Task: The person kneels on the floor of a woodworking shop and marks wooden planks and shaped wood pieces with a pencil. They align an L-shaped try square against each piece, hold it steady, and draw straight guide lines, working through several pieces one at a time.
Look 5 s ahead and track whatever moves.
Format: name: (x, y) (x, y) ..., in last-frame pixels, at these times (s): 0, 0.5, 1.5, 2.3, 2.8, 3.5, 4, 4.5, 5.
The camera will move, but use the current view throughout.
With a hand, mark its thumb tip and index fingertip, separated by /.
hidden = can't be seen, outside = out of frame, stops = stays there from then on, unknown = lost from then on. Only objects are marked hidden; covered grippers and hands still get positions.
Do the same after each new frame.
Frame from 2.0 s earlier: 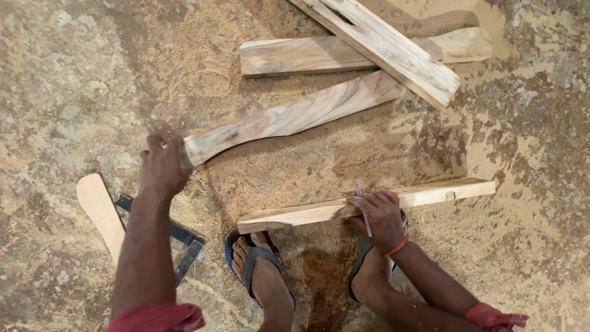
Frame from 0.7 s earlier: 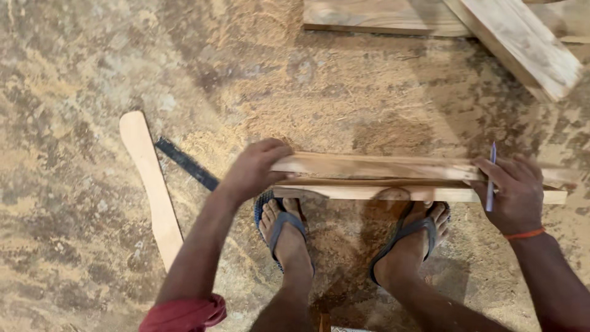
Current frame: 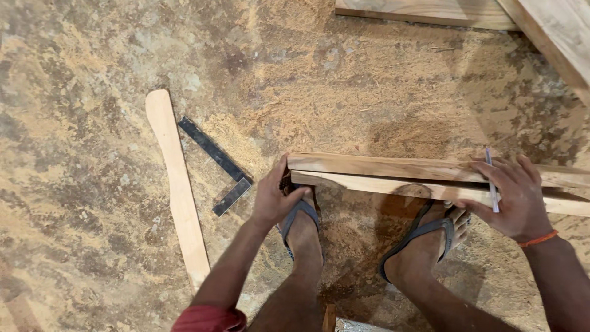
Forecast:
purple pencil: (491, 181) (494, 179) (500, 174) (490, 198) (488, 183) (489, 180) (443, 178) (444, 176) (446, 171)
pale shaped plank with knots: (441, 192) (439, 189) (438, 179) (442, 195) (446, 191) (447, 188) (448, 190) (443, 187) (440, 186)
left hand: (312, 191)/(288, 151) (308, 182)/(294, 151) (313, 163)/(305, 131) (300, 173)/(300, 159) (319, 186)/(298, 141) (322, 177)/(306, 144) (316, 165)/(306, 148) (318, 165)/(307, 141) (319, 162)/(304, 137)
right hand: (459, 201)/(477, 163) (458, 203)/(479, 166) (463, 195)/(482, 163) (458, 205)/(476, 178) (458, 202)/(476, 168) (455, 200)/(474, 166) (419, 193)/(429, 161) (418, 191)/(431, 159) (417, 192)/(434, 159)

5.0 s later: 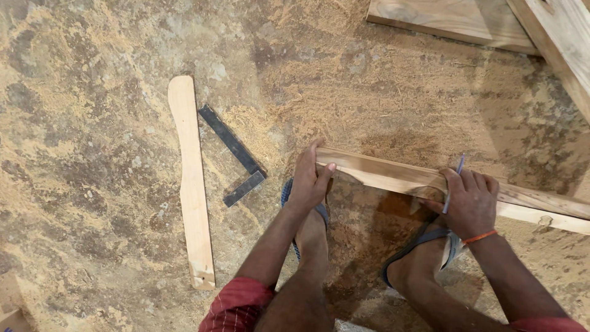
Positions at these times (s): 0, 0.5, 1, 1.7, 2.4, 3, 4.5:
purple pencil: (454, 184) (455, 185) (454, 183) (452, 183) (452, 183) (456, 176) (460, 173)
pale shaped plank with knots: (447, 197) (444, 197) (442, 195) (444, 196) (444, 197) (432, 189) (425, 183)
brown-grained shaped plank: (447, 183) (443, 181) (443, 181) (445, 181) (444, 181) (431, 174) (423, 168)
left hand: (332, 164)/(320, 138) (329, 170)/(311, 144) (321, 163)/(312, 144) (321, 162)/(312, 144) (323, 165)/(313, 151) (320, 153)/(314, 143) (322, 150)/(319, 139)
right hand: (424, 202)/(443, 171) (427, 204)/(443, 171) (430, 203)/(441, 169) (428, 205)/(439, 170) (425, 202)/(438, 167) (432, 186)/(443, 165) (440, 171)/(444, 164)

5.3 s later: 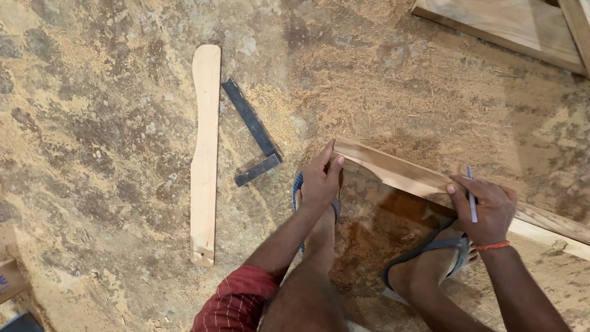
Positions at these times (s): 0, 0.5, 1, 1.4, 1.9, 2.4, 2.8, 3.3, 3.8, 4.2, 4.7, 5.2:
purple pencil: (472, 194) (469, 195) (470, 195) (470, 194) (465, 193) (456, 199) (508, 188) outside outside (581, 193) (491, 135) (500, 177)
pale shaped plank with knots: (456, 205) (457, 205) (456, 207) (456, 205) (457, 206) (470, 217) (456, 218) (442, 214) (472, 217) (469, 217) (473, 218) (474, 217)
brown-grained shaped plank: (456, 189) (459, 190) (458, 191) (459, 190) (460, 190) (476, 201) (465, 204) (450, 200) (478, 202) stops
shaped plank with dark crack: (579, 23) (579, 23) (579, 23) (579, 23) (579, 23) (579, 23) (579, 23) (575, 7) (489, 115) (477, 132) (492, 132) (496, 170)
left hand: (342, 158)/(331, 138) (339, 156)/(330, 138) (337, 156)/(330, 140) (336, 155)/(331, 140) (336, 155)/(332, 142) (347, 172)/(358, 149) (335, 178)/(349, 151) (330, 176)/(343, 152) (339, 178)/(353, 151) (340, 180)/(353, 149) (338, 182)/(353, 149) (342, 178)/(356, 150)
right hand: (450, 185)/(455, 181) (448, 188)/(451, 178) (449, 187)/(452, 179) (444, 192)/(452, 179) (430, 206)/(451, 175) (423, 208)/(444, 181) (480, 193)/(510, 150) (586, 137)/outside (572, 218)/outside (554, 203)/(561, 171) (469, 131)/(475, 117) (479, 181)/(483, 160)

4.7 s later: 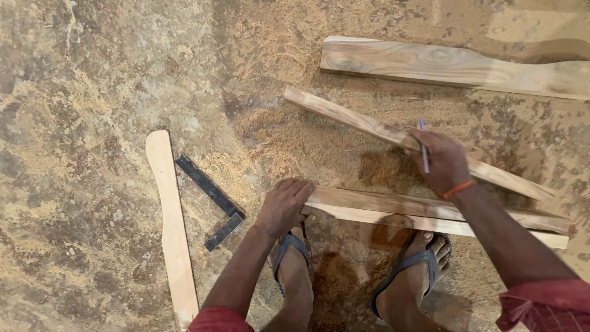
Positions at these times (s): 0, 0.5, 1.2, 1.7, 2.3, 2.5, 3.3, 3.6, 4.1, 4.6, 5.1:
purple pencil: (424, 146) (447, 181) (537, 169) (545, 160) (414, 215) (414, 215) (415, 214) (416, 214) (414, 216) (413, 218) (410, 219)
pale shaped plank with knots: (433, 225) (434, 224) (437, 225) (434, 227) (433, 228) (435, 228) (426, 225) (434, 226) (433, 228) (426, 230) (421, 231)
brown-grained shaped plank: (433, 208) (433, 208) (436, 208) (434, 211) (434, 211) (436, 211) (427, 209) (434, 211) (434, 212) (426, 214) (422, 214)
shaped plank with dark crack: (419, 145) (434, 177) (507, 163) (518, 154) (504, 145) stops
left hand: (306, 218)/(310, 185) (309, 213)/(314, 184) (309, 215)/(313, 184) (307, 219)/(311, 187) (307, 219)/(310, 188) (310, 215)/(313, 184) (250, 135)/(251, 152) (364, 160)/(368, 167) (347, 150)/(348, 155) (268, 91)/(275, 93) (215, 102)/(189, 98)
right hand: (404, 146)/(407, 133) (430, 188)/(428, 168) (502, 165)/(505, 147) (507, 158)/(529, 139) (402, 235)/(401, 197) (402, 235)/(399, 198) (402, 229)/(403, 197) (400, 227)/(402, 196) (400, 232)/(400, 199) (397, 237)/(398, 201) (396, 237)/(398, 202)

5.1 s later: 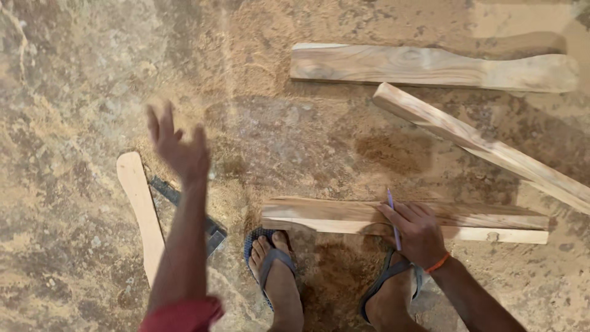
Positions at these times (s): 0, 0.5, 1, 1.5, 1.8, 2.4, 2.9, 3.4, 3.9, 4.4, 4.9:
purple pencil: (394, 220) (393, 222) (474, 187) (488, 174) (428, 184) (421, 190) (407, 176) (406, 182) (409, 177) stops
shaped plank with dark crack: (484, 149) (484, 149) (484, 149) (459, 166) (411, 184) (400, 190) (393, 194) (395, 199) (397, 194) (387, 197) (385, 198)
left hand: (186, 116)/(159, 113) (348, 241)/(360, 207) (346, 235)/(358, 202) (360, 222)/(365, 195) (362, 222)/(369, 194) (366, 224)/(373, 197) (361, 231)/(371, 204) (361, 224)/(367, 192) (319, 212)/(284, 179) (300, 208)/(265, 176) (298, 207)/(267, 176)
right hand: (382, 239)/(381, 204) (376, 239)/(381, 206) (439, 182)/(465, 155) (476, 178)/(474, 157) (424, 193)/(415, 172) (408, 198)/(400, 177) (401, 248)/(394, 177) (406, 234)/(394, 184) (401, 230)/(398, 183) stops

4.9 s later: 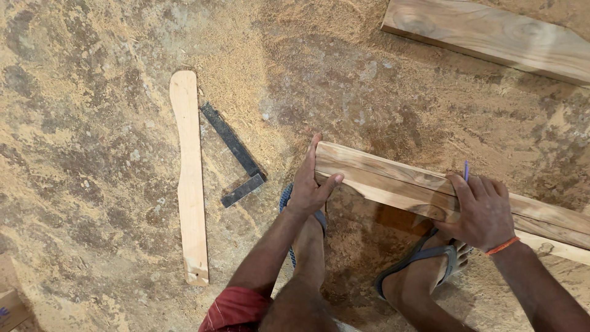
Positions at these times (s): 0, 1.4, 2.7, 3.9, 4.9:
purple pencil: (466, 172) (473, 170) (508, 159) stops
pale shaped plank with knots: (447, 219) (449, 217) (447, 197) (452, 203) (454, 204)
brown-grained shaped plank: (450, 202) (451, 201) (454, 183) (457, 188) (459, 189)
shaped plank with dark crack: (454, 186) (453, 185) (454, 169) (457, 173) (459, 175)
left hand: (342, 175)/(316, 136) (342, 171)/(319, 135) (340, 171)/(347, 135) (332, 174)/(336, 149) (346, 183)/(337, 159)
right hand: (437, 225)/(452, 174) (439, 227)/(457, 175) (464, 211)/(491, 164) (465, 216)/(487, 167) (467, 214)/(488, 169)

